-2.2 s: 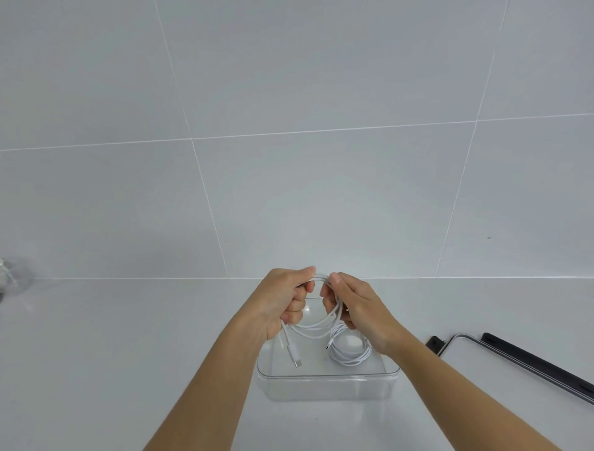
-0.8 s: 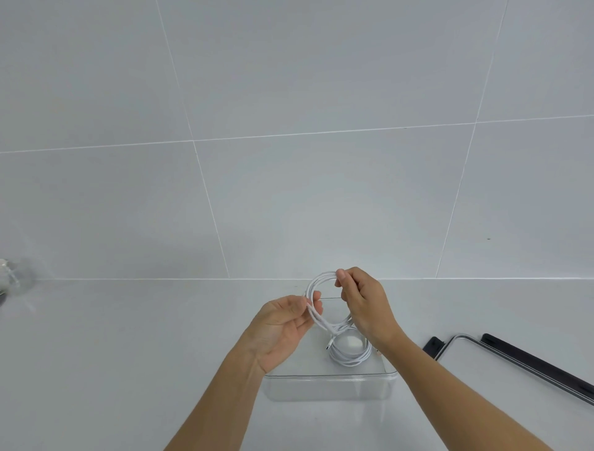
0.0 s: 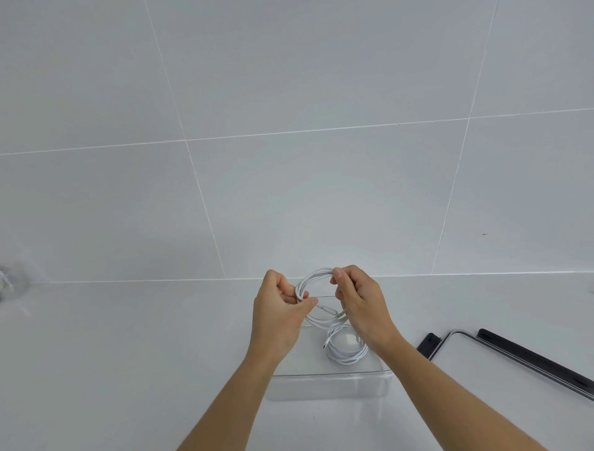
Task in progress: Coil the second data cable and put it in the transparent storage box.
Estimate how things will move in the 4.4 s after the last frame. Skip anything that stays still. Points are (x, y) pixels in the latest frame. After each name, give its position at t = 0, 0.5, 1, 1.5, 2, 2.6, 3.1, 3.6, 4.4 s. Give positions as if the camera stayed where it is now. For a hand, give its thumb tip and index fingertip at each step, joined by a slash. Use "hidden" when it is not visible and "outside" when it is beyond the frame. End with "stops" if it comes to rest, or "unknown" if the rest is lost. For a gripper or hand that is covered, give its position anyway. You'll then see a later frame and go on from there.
white data cable: (321, 299) (314, 296) (293, 289) (299, 316) (298, 331) (309, 341) (314, 347) (319, 345) (319, 357)
left hand: (315, 301)/(289, 292) (299, 288)/(285, 289) (277, 275)/(273, 277) (285, 294)/(292, 301) (268, 306)/(282, 318) (282, 314)/(294, 321) (296, 334)/(298, 326) (305, 327)/(306, 328) (300, 324)/(311, 344)
right hand: (334, 267)/(331, 285) (322, 274)/(325, 290) (310, 299)/(309, 300) (338, 307)/(322, 323) (330, 320)/(309, 307) (319, 329)/(311, 297) (329, 335)/(312, 318) (317, 333)/(311, 333) (321, 334)/(316, 341)

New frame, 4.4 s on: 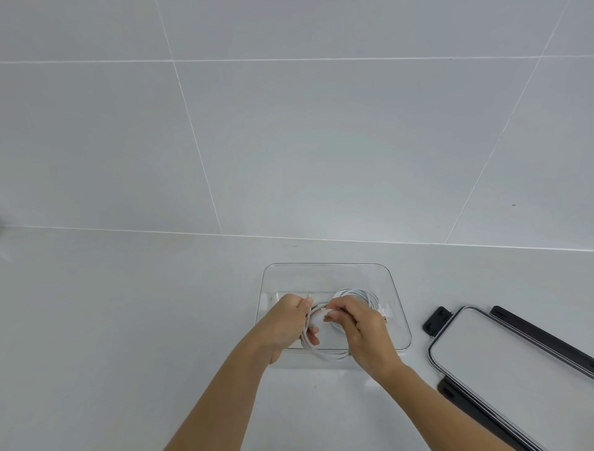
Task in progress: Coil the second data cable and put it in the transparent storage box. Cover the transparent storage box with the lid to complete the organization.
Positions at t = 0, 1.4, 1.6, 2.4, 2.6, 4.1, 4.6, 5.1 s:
white data cable: (328, 331) (307, 315) (309, 312) (305, 312) stops
clear lid with black latches: (527, 375) (527, 375) (527, 375) (527, 375) (527, 375) (527, 375) (527, 375) (511, 391)
left hand: (308, 294)/(319, 317) (281, 305)/(286, 301) (284, 296)/(292, 294) (288, 296)/(287, 293) (286, 298)/(285, 292) (485, 272)/(451, 235) (478, 326)/(444, 304) (440, 331)/(415, 314)
right hand: (331, 307)/(325, 315) (308, 296)/(316, 295) (311, 292)/(319, 291) (309, 291)/(315, 292) (312, 291)/(316, 294) (541, 297)/(579, 240) outside outside

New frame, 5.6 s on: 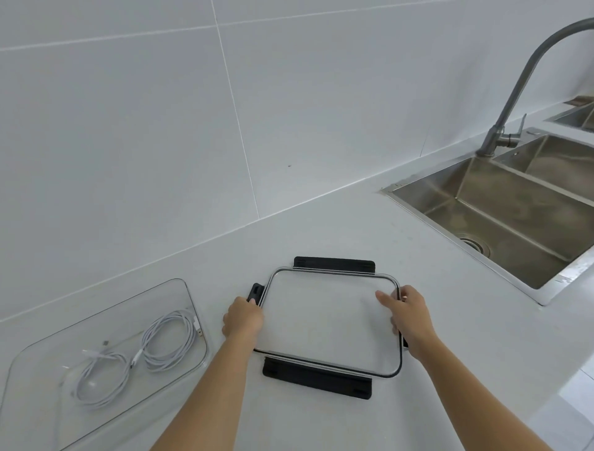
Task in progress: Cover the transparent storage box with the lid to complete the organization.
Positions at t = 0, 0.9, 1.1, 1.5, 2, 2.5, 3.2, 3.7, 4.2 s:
clear lid with black latches: (329, 321) (282, 267) (265, 267) (209, 276) (139, 324) (107, 384) (119, 373) (124, 357) (130, 358)
left hand: (247, 299)/(246, 308) (199, 275)/(205, 273) (194, 293)/(184, 289) (110, 312)/(104, 289) outside outside outside (10, 342)/(26, 325) (26, 355)/(34, 333)
right hand: (377, 292)/(393, 302) (347, 251)/(367, 246) (316, 254)/(330, 247) (290, 252)/(285, 202) (222, 295)/(212, 278) (191, 327)/(177, 309) (188, 323)/(179, 309) (199, 312)/(181, 311) (204, 312)/(197, 311)

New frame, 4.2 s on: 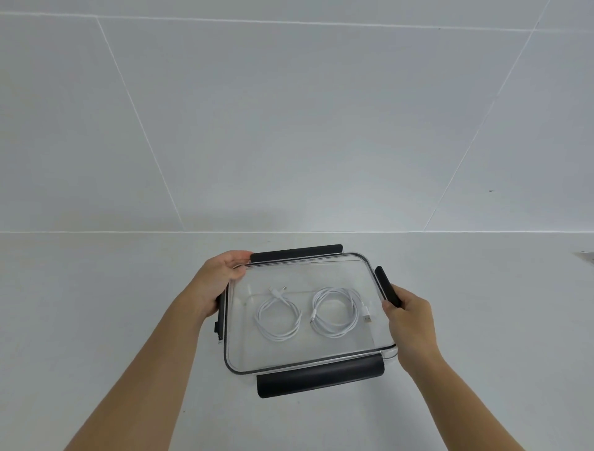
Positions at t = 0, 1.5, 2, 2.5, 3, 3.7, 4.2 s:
left hand: (243, 272)/(255, 258) (253, 261)/(247, 267) (248, 265)/(243, 275) (245, 267)/(236, 277) (250, 305)/(238, 313) (244, 297)/(228, 302) (250, 297)/(222, 282)
right hand: (391, 306)/(382, 302) (388, 307)/(377, 303) (389, 308)/(380, 310) (387, 307)/(384, 305) (382, 302)/(386, 306) (380, 303)/(386, 302) (373, 290)/(376, 296)

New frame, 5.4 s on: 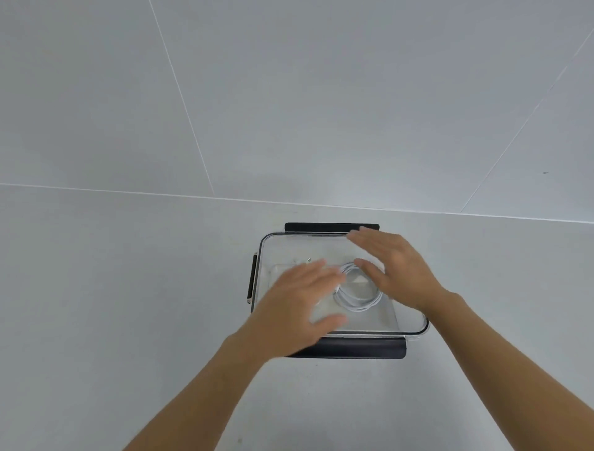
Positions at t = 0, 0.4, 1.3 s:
left hand: (347, 314)/(345, 268) (354, 345)/(359, 292) (341, 346)/(355, 301)
right hand: (354, 261)/(348, 241) (334, 252)/(331, 224) (321, 243)/(332, 229)

